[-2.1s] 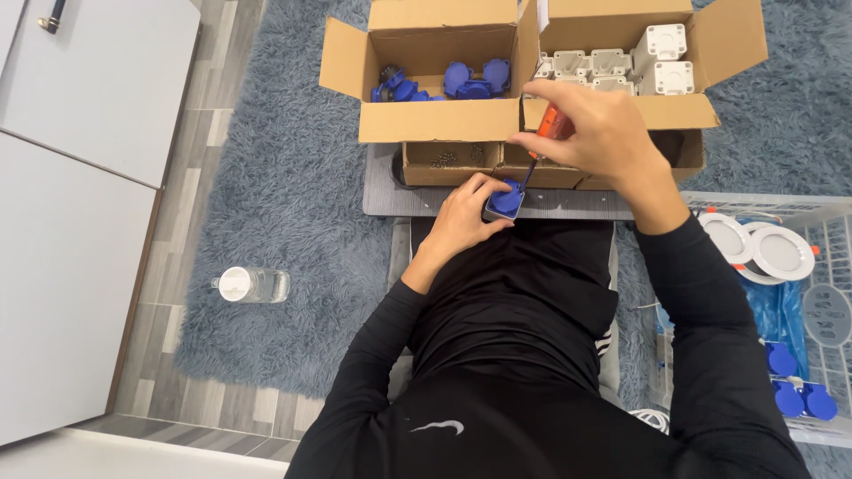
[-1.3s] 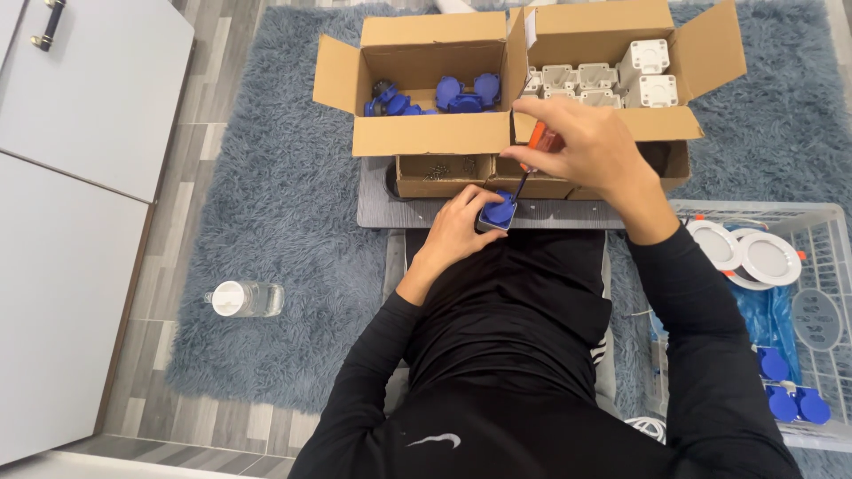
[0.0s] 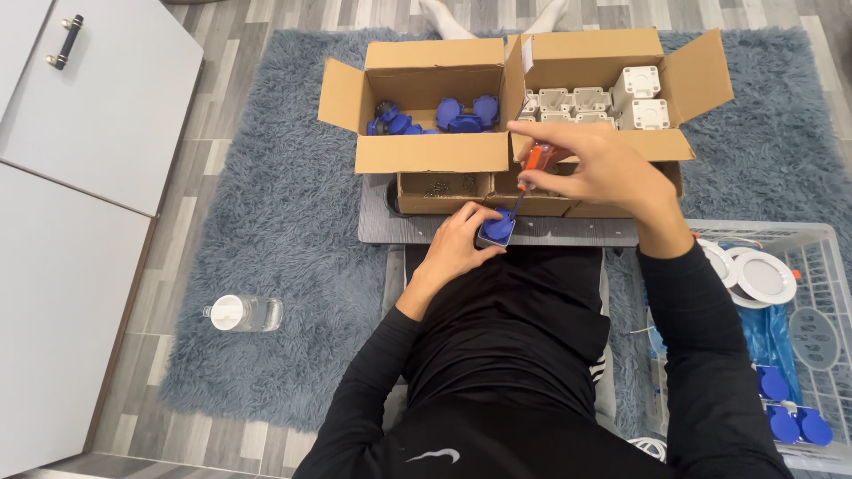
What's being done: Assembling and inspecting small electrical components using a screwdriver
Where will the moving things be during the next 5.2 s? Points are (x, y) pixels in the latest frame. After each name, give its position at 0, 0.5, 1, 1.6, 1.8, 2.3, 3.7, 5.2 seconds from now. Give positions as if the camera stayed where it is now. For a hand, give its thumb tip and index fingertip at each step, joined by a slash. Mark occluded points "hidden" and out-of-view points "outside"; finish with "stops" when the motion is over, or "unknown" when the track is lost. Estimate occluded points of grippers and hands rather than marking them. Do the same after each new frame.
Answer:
orange-handled screwdriver: (534, 165) (531, 174) (533, 172) (547, 148) (524, 159) (507, 172) (555, 158) (582, 166)
left hand: (500, 254)/(500, 218) (500, 254)/(500, 218) (502, 255)/(500, 219) (502, 254)/(500, 220) (505, 252)/(499, 220) (505, 249)/(503, 219) (462, 197)/(453, 176) (454, 202)/(454, 191)
right hand: (528, 177)/(509, 125) (541, 180)/(506, 123) (527, 188)/(515, 136) (548, 152)/(569, 116) (524, 161)/(538, 133) (497, 180)/(505, 156) (579, 148)/(601, 130) (616, 156)/(642, 137)

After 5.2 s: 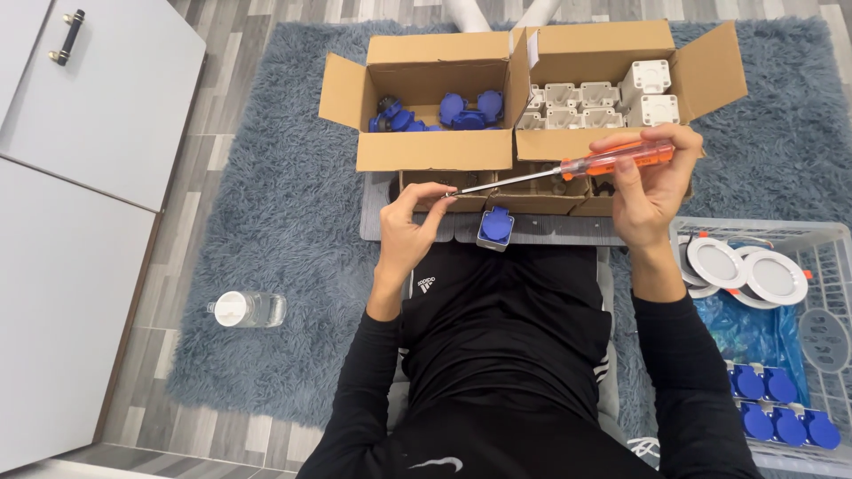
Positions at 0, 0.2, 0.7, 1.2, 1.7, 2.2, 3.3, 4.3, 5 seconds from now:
orange-handled screwdriver: (586, 165) (586, 165) (593, 163) (529, 201) (464, 192) (452, 174) (466, 181) (478, 193) (481, 190)
left hand: (451, 200)/(450, 189) (450, 200)/(450, 193) (457, 212)/(458, 205) (512, 224)/(508, 188) (481, 205)/(469, 162) (465, 186)/(443, 147) (483, 190)/(467, 150) (500, 203)/(486, 165) (502, 197)/(498, 163)
right hand: (622, 155)/(651, 135) (624, 155)/(653, 134) (619, 152)/(653, 120) (515, 203)/(532, 159) (505, 217)/(520, 174) (482, 232)/(497, 204) (479, 231)/(494, 209) stops

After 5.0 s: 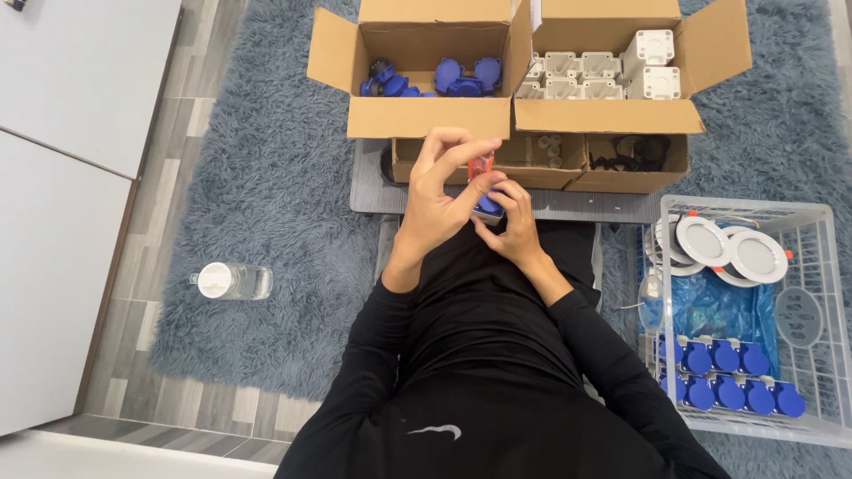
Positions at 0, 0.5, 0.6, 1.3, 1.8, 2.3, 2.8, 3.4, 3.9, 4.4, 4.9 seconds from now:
left hand: (501, 175)/(498, 139) (497, 173)/(500, 135) (499, 173)/(497, 135) (497, 172)/(500, 135) (499, 173)/(501, 137) (502, 173)/(506, 134) (492, 168)/(506, 135) (481, 161)/(500, 130) (488, 166)/(499, 132) (495, 170)/(500, 135) (497, 175)/(499, 138)

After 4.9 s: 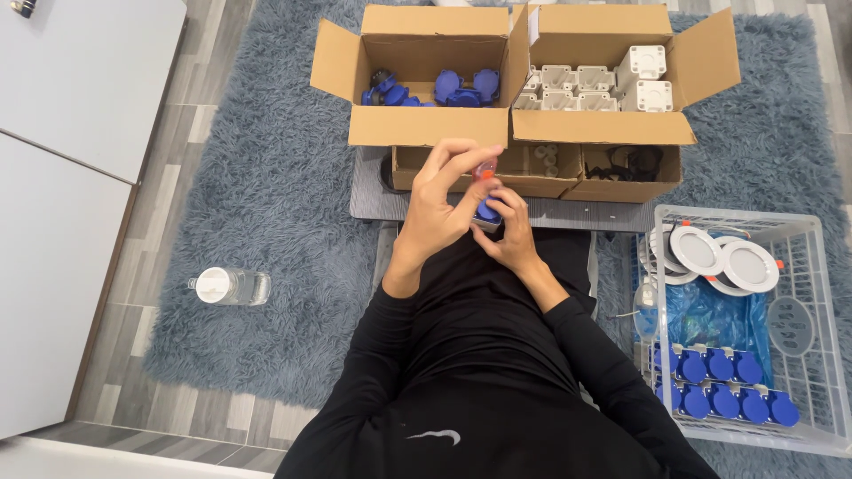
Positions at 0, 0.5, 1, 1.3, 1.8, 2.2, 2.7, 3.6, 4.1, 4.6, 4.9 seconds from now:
left hand: (498, 182)/(501, 146) (497, 180)/(498, 143) (503, 185)/(501, 146) (502, 182)/(504, 146) (497, 181)/(503, 146) (488, 173)/(504, 140) (482, 169)/(501, 141) (492, 176)/(495, 139) (482, 170)/(494, 137) (487, 174)/(499, 138) (498, 191)/(507, 142)

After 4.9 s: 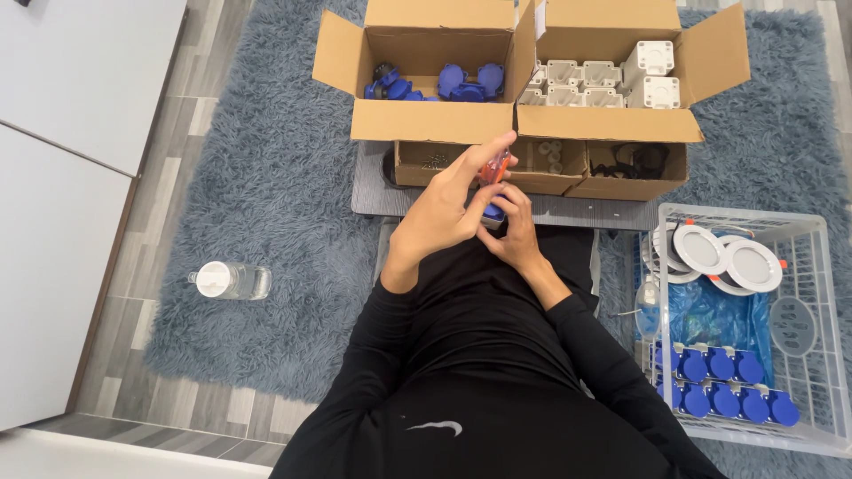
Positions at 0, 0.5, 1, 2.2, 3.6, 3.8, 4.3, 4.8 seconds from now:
orange-handled screwdriver: (494, 169) (439, 138) (429, 133) (429, 145) (424, 179) stops
left hand: (502, 188)/(512, 138) (457, 154)/(425, 105) (451, 140)/(426, 111) (452, 154)/(410, 125) (450, 190)/(377, 152) stops
right hand: (472, 219)/(491, 195) (474, 219)/(492, 194) (474, 219)/(490, 194) (474, 222)/(489, 196) (505, 198)/(509, 184) (516, 191)/(518, 180) stops

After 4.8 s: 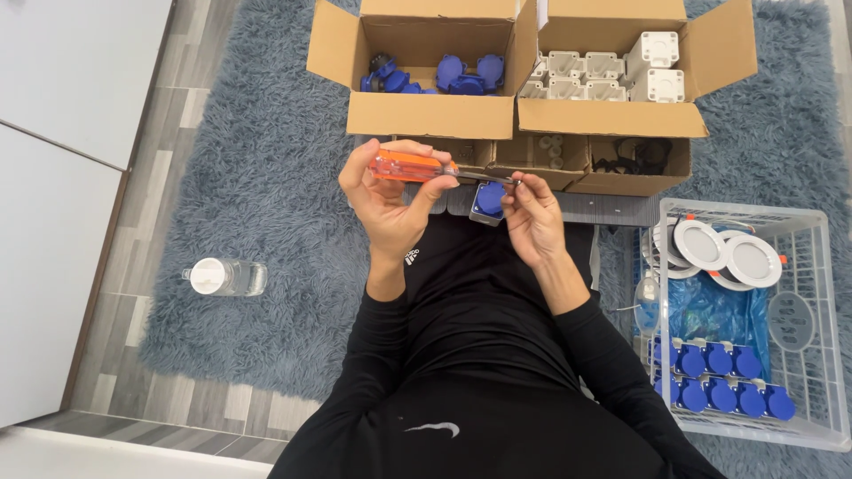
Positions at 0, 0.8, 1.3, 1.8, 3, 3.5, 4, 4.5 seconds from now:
orange-handled screwdriver: (423, 168) (400, 161) (432, 153) (459, 144) (478, 158) stops
left hand: (456, 180)/(375, 138) (427, 168)/(345, 122) (459, 172)/(414, 115) (485, 165)/(451, 109) (486, 169)/(486, 128) (491, 174)/(492, 131) stops
right hand: (522, 185)/(526, 174) (494, 220)/(476, 200) (472, 213)/(489, 176) stops

